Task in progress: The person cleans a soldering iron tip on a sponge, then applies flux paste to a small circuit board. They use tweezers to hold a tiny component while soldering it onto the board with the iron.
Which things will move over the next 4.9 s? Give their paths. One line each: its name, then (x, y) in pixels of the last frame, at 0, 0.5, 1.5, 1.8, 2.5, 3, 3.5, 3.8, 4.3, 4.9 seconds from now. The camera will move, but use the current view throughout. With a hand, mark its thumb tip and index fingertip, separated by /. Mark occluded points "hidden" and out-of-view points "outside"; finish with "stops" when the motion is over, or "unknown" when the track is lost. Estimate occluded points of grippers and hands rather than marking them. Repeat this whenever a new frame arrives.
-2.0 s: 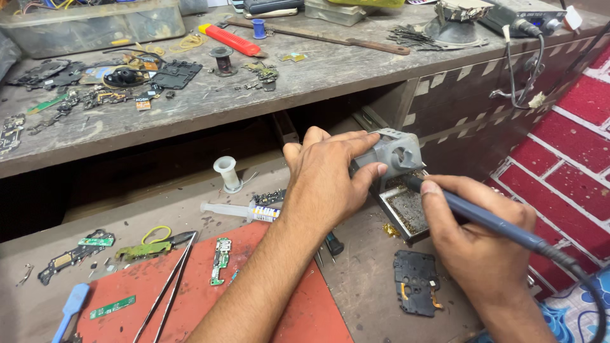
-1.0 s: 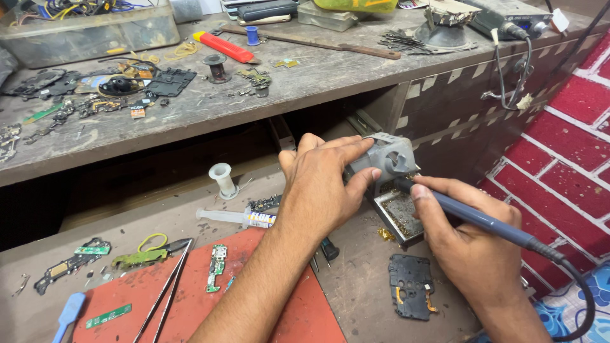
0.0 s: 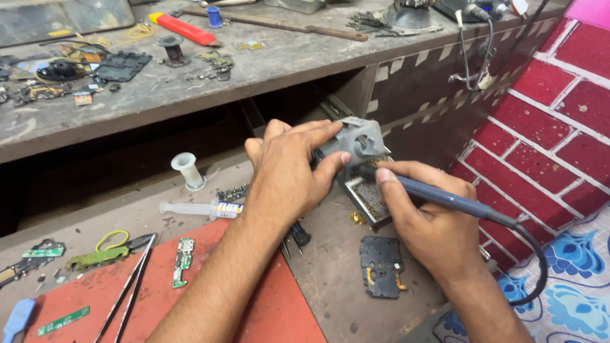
blue-grey soldering iron: (437, 195) (433, 198) (439, 193) (434, 192) (434, 196) (452, 189) (495, 194) (482, 192) (450, 181) (371, 192)
left hand: (348, 160)/(339, 128) (347, 162)/(338, 129) (347, 159)/(338, 128) (346, 159)/(337, 127) (348, 159)/(338, 126) (348, 160)/(339, 128) (351, 160)/(341, 128) (323, 150)/(326, 107) (219, 126)/(223, 82) (178, 181)/(182, 153)
right hand: (385, 175)/(380, 166) (383, 172)/(382, 170) (389, 167)/(383, 168) (391, 167)/(386, 166) (392, 168)/(390, 170) (406, 165)/(396, 164) (488, 169)/(455, 171) (474, 164)/(459, 180) (421, 168)/(402, 164) (331, 184)/(321, 178)

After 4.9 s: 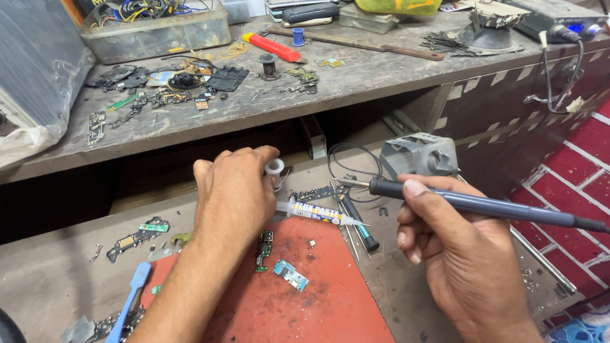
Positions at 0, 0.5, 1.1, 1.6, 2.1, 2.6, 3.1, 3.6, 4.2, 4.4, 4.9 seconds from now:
blue-grey soldering iron: (462, 202) (447, 204) (442, 210) stops
white solder wire spool: (275, 175) (286, 191) (296, 199) stops
left hand: (271, 177)/(276, 153) (293, 198)/(296, 163) (290, 216)/(297, 186) (293, 218)/(297, 182) (291, 219)/(296, 182) (291, 220)/(297, 184) (286, 218)/(289, 181) (289, 217)/(294, 181) (287, 221)/(294, 189) (289, 220)/(296, 184) (284, 220)/(294, 182)
right hand: (421, 191)/(408, 185) (422, 189)/(410, 196) (415, 198)/(405, 204) (416, 206)/(405, 210) (414, 202)/(406, 210) (414, 202)/(403, 210) (411, 203)/(400, 208) (412, 203)/(401, 208) (410, 202)/(399, 209) (410, 203)/(399, 207) (408, 204)/(395, 206)

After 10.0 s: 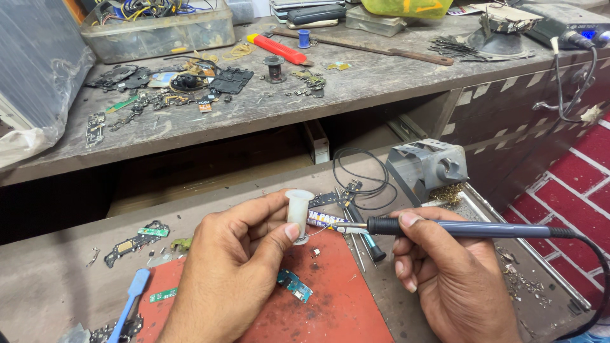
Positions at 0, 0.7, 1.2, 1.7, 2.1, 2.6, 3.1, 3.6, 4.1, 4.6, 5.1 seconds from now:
blue-grey soldering iron: (447, 229) (448, 229) (446, 230) (443, 231) (442, 231) (442, 232) (473, 227) (521, 225) (600, 235) (553, 226) (549, 225)
white solder wire spool: (297, 215) (298, 215) (298, 214) (297, 217) (297, 217) (296, 217) (258, 193) (278, 187) stops
left hand: (293, 231)/(301, 197) (292, 233)/(299, 199) (291, 233)/(300, 197) (289, 236)/(300, 202) (291, 234)/(299, 206) (290, 233)/(301, 203) (261, 205)/(261, 166) (282, 191)/(276, 167) (371, 186)/(382, 156) (399, 191)/(432, 157) (395, 201)/(430, 158)
right hand: (416, 219)/(399, 218) (415, 217)/(400, 216) (414, 221)/(400, 221) (413, 223)/(399, 223) (411, 223)/(398, 222) (411, 222)/(397, 222) (442, 213)/(425, 211) (504, 210)/(477, 207) (563, 220)/(544, 212) (482, 200)/(484, 191) (478, 201)/(480, 192)

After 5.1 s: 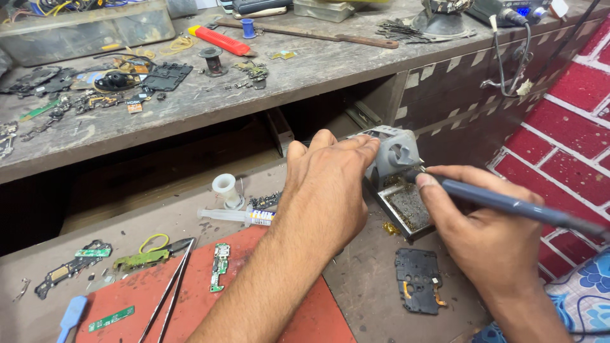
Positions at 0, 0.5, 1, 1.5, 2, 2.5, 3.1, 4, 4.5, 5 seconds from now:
blue-grey soldering iron: (491, 200) (493, 206) (410, 243) (392, 259) (395, 276) (389, 283) (386, 278) (386, 256) (398, 254) (399, 255)
small blue circuit board: (249, 292) (249, 292) (251, 294) (253, 285) (252, 285) (251, 285) (248, 283) (245, 274) stops
left hand: (344, 191)/(375, 143) (288, 187)/(320, 155) (233, 304)/(249, 281) (241, 303)/(242, 276) (235, 303)/(244, 278) (235, 306)/(245, 282) (237, 302)/(246, 278) (236, 284)/(243, 266) (248, 264)/(260, 266) (262, 207)/(267, 212)
right hand: (425, 183)/(427, 173) (467, 194)/(446, 183) (373, 239)/(360, 228) (346, 255)/(337, 243) (333, 293)/(333, 270) (328, 302)/(323, 278) (328, 299)/(323, 277) (327, 268)/(325, 249) (340, 255)/(339, 243) (340, 257)/(339, 241)

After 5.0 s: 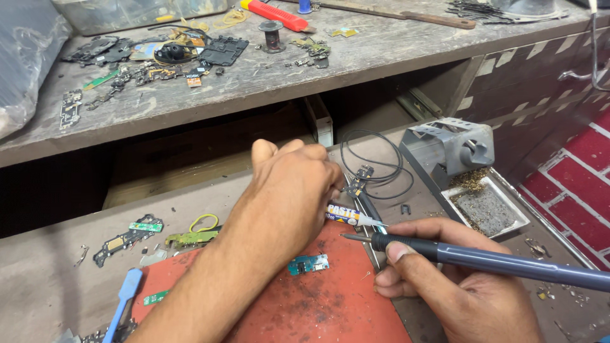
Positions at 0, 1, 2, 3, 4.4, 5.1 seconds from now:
blue-grey soldering iron: (471, 258) (470, 258) (456, 278) (454, 275) (477, 264) (508, 256)
flux paste syringe: (338, 213) (338, 213) (338, 213) (338, 213) (325, 205) (324, 210)
left hand: (324, 191)/(329, 197) (269, 227)/(272, 221) (302, 277)/(309, 252) (301, 276)/(307, 254) (275, 216)/(289, 200) (272, 203)/(278, 184)
right hand: (400, 253)/(397, 236) (399, 253)/(396, 237) (382, 289)/(381, 267) (380, 282)/(378, 264) (404, 260)/(401, 245) (446, 239)/(434, 220)

